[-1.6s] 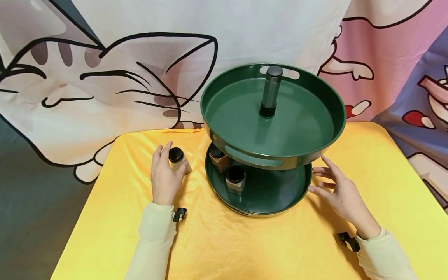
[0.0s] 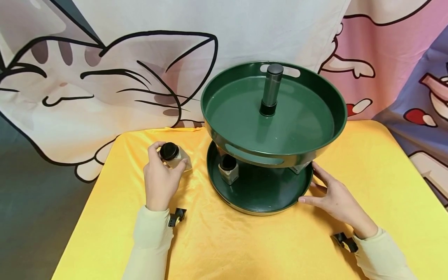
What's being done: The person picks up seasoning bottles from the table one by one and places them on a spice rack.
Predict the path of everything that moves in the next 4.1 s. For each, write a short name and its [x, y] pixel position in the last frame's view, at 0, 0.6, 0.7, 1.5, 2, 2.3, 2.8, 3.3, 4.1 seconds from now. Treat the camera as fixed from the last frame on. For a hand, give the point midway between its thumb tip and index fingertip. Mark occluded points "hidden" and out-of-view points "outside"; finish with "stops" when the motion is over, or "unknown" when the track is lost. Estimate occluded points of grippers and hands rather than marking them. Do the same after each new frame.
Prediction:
black-capped jar of pale seasoning: [175, 156] [181, 157] [186, 158] [211, 166] [233, 170] [246, 174] [257, 177] [262, 178] [263, 180]
left hand: [173, 151] [179, 153] [183, 154] [212, 164] [236, 166] [249, 169] [258, 169] [261, 171] [263, 173]

